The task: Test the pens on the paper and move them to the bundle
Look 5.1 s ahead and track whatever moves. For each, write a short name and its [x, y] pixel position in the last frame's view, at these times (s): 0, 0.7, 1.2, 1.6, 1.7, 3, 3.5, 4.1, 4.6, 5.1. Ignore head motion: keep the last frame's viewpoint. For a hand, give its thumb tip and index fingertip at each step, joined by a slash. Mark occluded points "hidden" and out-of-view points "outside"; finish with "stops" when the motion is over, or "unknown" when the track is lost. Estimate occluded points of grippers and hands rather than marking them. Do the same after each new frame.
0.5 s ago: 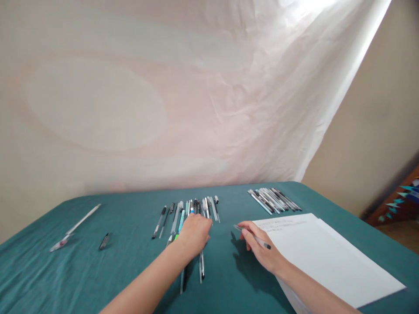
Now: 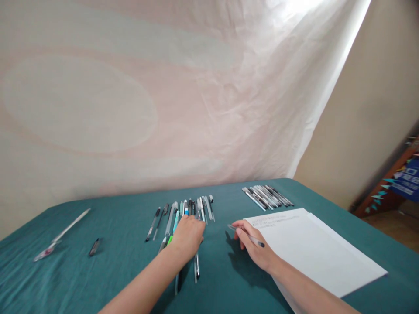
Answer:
clear pen with black end: [247, 235] [245, 239] [234, 249] [234, 249] [235, 249] [231, 248] [222, 233] [245, 201] stops
small clear pen cap: hidden [217, 223] [214, 220] [216, 220] [218, 222] [217, 222] [201, 217] [234, 189] [242, 191] hidden
left hand: [201, 237]/[202, 232] [219, 224]/[220, 219] [211, 215]/[213, 213] [213, 215]/[215, 213] [215, 217]/[217, 216] [219, 222]/[220, 220] [207, 216]/[204, 213] [232, 258]/[235, 245] [236, 264]/[237, 253] [237, 265]/[235, 254]
right hand: [239, 230]/[234, 229] [239, 237]/[234, 229] [237, 259]/[223, 242] [237, 257]/[223, 240] [237, 257]/[223, 240] [234, 255]/[219, 249] [236, 246]/[227, 238] [255, 209]/[257, 214] [259, 206]/[261, 205] [228, 211]/[229, 214]

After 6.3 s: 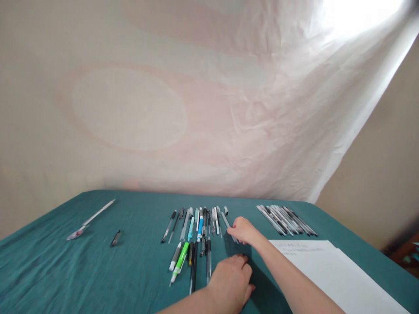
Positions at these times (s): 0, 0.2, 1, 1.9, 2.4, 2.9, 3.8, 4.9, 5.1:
translucent pen barrel: [227, 223] [229, 229] [233, 230] [209, 216] [213, 220] [229, 231] [226, 232] [229, 234] [229, 233]
black pen end plug: [227, 211] [227, 211] [227, 211] [227, 211] [227, 211] [227, 211] [227, 213] [251, 239] [251, 239]
left hand: [256, 291]/[254, 275] [255, 291]/[253, 271] [240, 241]/[236, 236] [211, 215]/[214, 217] [217, 218]/[219, 221] [229, 229]/[230, 229] [228, 231]/[229, 230] [230, 233]/[231, 232] [231, 233]/[231, 232]
right hand: [231, 231]/[235, 239] [235, 238]/[239, 247] [240, 241]/[242, 248] [255, 236]/[256, 245] [255, 239]/[255, 248] [250, 229]/[246, 233] [229, 215]/[228, 213] [255, 244]/[250, 241] [255, 244]/[248, 240]

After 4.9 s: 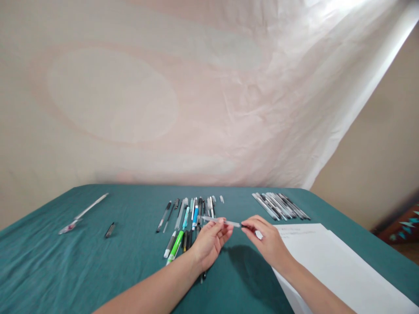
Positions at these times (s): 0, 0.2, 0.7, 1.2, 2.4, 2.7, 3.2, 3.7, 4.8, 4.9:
right hand: [246, 230]/[242, 228] [246, 230]/[240, 227] [246, 231]/[243, 229] [246, 231]/[243, 230] [245, 232]/[244, 235] [246, 230]/[246, 242] [248, 230]/[245, 236] stops

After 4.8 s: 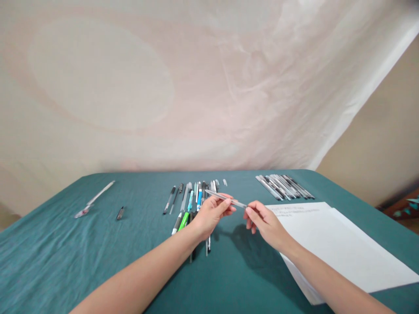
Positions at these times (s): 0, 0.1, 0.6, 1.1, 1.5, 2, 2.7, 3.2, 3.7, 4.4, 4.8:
translucent pen barrel: [227, 199] [226, 199] [230, 200] [229, 199] [228, 197] [228, 199] [255, 229] [287, 197] [325, 211] stops
black pen end plug: hidden hidden hidden hidden hidden [246, 211] [270, 244] [310, 196] [348, 211] stops
left hand: [232, 200]/[232, 199] [233, 200]/[232, 199] [236, 202]/[235, 201] [235, 201]/[235, 200] [235, 200]/[234, 198] [234, 200]/[235, 200] [255, 225]/[258, 238] [279, 278]/[280, 249] [284, 284]/[277, 251] [286, 290]/[285, 257] unknown
right hand: [248, 209]/[246, 215] [248, 210]/[246, 214] [250, 206]/[247, 219] [249, 207]/[248, 221] [250, 209]/[248, 218] [248, 210]/[249, 221] [245, 222]/[235, 215] [268, 198]/[265, 198] [302, 210]/[303, 212] [305, 210]/[308, 215] [305, 208]/[309, 214]

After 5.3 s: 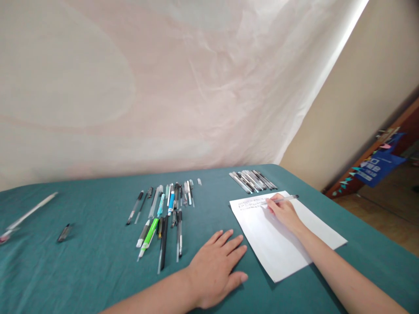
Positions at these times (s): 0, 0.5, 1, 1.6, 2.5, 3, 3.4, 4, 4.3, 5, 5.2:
translucent pen barrel: [280, 201] [280, 201] [280, 201] [279, 200] [281, 201] [283, 200] [259, 204] [198, 182] [209, 193] [236, 233] [236, 233]
black pen end plug: [297, 196] [297, 197] [296, 197] [296, 197] [297, 197] [300, 197] [271, 211] hidden hidden [244, 261] [243, 262]
small clear pen cap: [200, 181] [200, 181] [200, 181] [200, 181] [200, 181] [200, 181] [200, 181] hidden hidden [220, 222] [219, 225]
right hand: [268, 200]/[270, 206] [267, 201]/[270, 207] [267, 201]/[270, 207] [267, 201]/[270, 207] [268, 201]/[270, 206] [269, 200]/[271, 206] [246, 198]/[241, 196] [197, 183]/[194, 178] [206, 193]/[201, 189] [224, 229]/[220, 220] [224, 230]/[220, 217]

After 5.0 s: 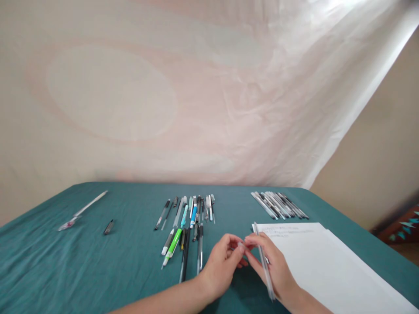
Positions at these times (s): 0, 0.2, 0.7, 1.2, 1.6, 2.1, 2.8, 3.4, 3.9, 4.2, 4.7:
translucent pen barrel: [263, 260] [263, 261] [269, 269] [286, 241] [276, 247] [276, 249] [279, 246] [272, 248] [269, 248] stops
black pen end plug: [272, 297] [272, 297] [296, 299] [303, 251] [289, 262] [289, 264] [310, 253] [301, 256] [299, 259] [299, 262] [298, 263]
small clear pen cap: [244, 244] [242, 247] [233, 237] [235, 238] [235, 239] [236, 238] [235, 238] [240, 241] stops
left hand: [246, 246]/[245, 247] [241, 241]/[242, 246] [231, 231]/[231, 235] [232, 231]/[233, 235] [234, 232]/[234, 237] [234, 232]/[234, 236] [234, 233]/[232, 234] [239, 236]/[239, 237] [241, 240]/[240, 234] [243, 243]/[241, 234] [244, 245]/[241, 234]
right hand: [249, 253]/[246, 242] [249, 254]/[246, 238] [254, 256]/[252, 254] [271, 232]/[269, 233] [267, 241]/[266, 242] [266, 244]/[258, 246] [268, 242]/[262, 241] [263, 245]/[254, 243] [260, 245]/[249, 238] stops

